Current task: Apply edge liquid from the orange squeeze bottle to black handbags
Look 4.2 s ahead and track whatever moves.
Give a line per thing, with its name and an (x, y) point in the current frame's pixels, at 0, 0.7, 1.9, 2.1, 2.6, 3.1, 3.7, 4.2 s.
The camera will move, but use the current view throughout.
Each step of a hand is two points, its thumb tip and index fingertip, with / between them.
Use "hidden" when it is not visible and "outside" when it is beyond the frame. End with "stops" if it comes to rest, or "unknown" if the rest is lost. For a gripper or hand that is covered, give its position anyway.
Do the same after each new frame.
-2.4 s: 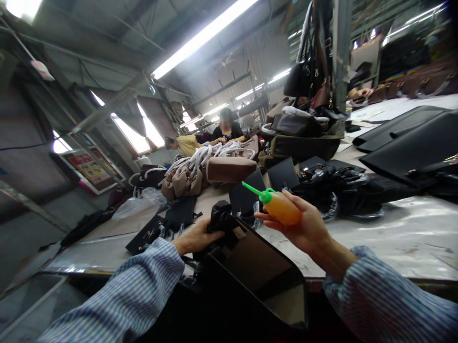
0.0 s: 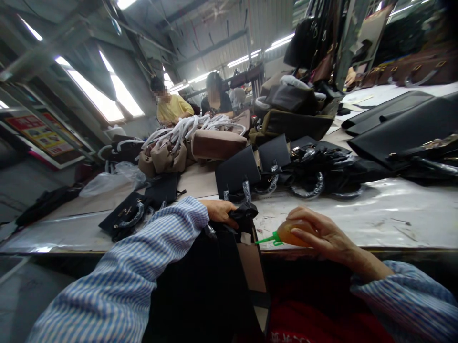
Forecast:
orange squeeze bottle with green nozzle: (295, 232) (293, 233) (299, 248) (299, 257) (301, 258) (302, 263) (304, 270) (305, 284)
black handbag with gold clasp and wrapped handles: (216, 278) (216, 278) (217, 270) stops
right hand: (291, 228)/(288, 224) (292, 232)/(288, 227) (297, 248)/(292, 241) (294, 253)/(290, 247) (296, 259)/(292, 251) (301, 271)/(294, 259) (302, 280)/(295, 267) (303, 287)/(294, 276)

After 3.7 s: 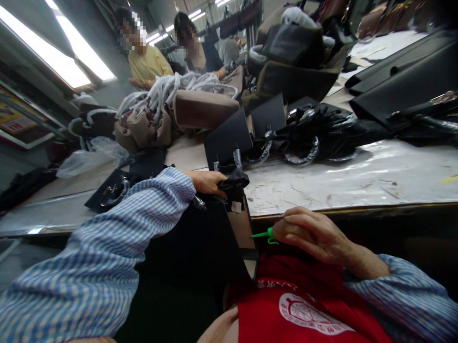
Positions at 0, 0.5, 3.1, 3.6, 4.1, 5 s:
orange squeeze bottle with green nozzle: (289, 232) (289, 243) hidden hidden (313, 199) (282, 193)
black handbag with gold clasp and wrapped handles: (209, 236) (208, 236) hidden hidden (208, 191) (210, 185)

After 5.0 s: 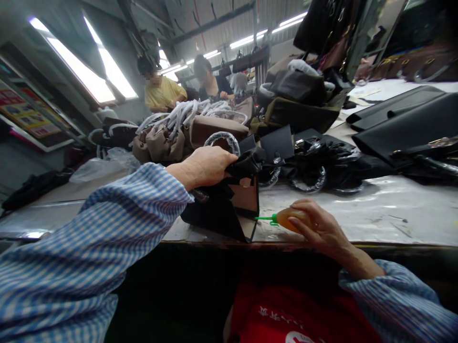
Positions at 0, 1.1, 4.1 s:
orange squeeze bottle with green nozzle: (293, 220) (294, 231) (295, 251)
black handbag with gold clasp and wrapped handles: (223, 205) (226, 206) (223, 231)
left hand: (226, 174)/(230, 167) (223, 180)/(228, 176) (192, 234)/(217, 217)
right hand: (291, 219)/(290, 211) (292, 227)/(289, 220) (295, 252)/(291, 239)

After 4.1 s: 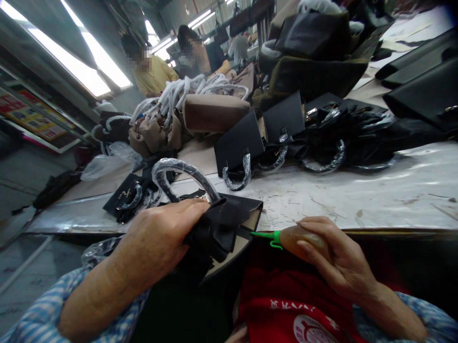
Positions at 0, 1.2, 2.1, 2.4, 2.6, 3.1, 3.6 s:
orange squeeze bottle with green nozzle: (302, 243) (301, 244) (309, 246) (307, 250) (306, 245) (302, 256) (304, 261)
black handbag with gold clasp and wrapped handles: (218, 227) (209, 244) (211, 251) stops
left hand: (184, 232)/(212, 211) (181, 270)/(197, 250) (180, 285)/(191, 264) (182, 284)/(193, 266) (183, 285)/(196, 268) (183, 284)/(197, 263) (187, 285)/(198, 260)
right hand: (302, 244)/(298, 231) (302, 247)/(298, 233) (306, 246)/(303, 231) (303, 249)/(300, 234) (304, 247)/(300, 231) (303, 256)/(298, 239) (306, 265)/(298, 247)

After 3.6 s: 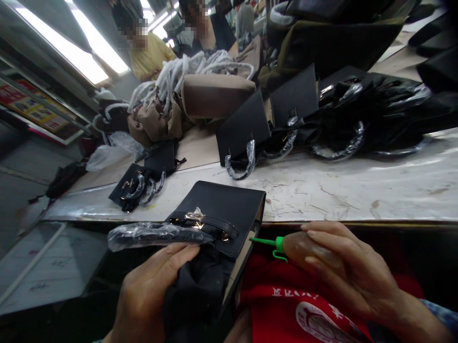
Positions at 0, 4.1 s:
left hand: (187, 275)/(198, 251) (193, 261)/(205, 246)

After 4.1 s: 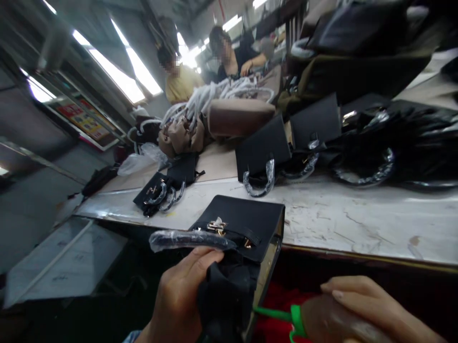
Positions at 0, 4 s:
black handbag with gold clasp and wrapped handles: (236, 248) (222, 165)
black handbag with gold clasp and wrapped handles: (152, 194) (176, 300)
left hand: (214, 271)/(226, 258) (173, 264)/(196, 231)

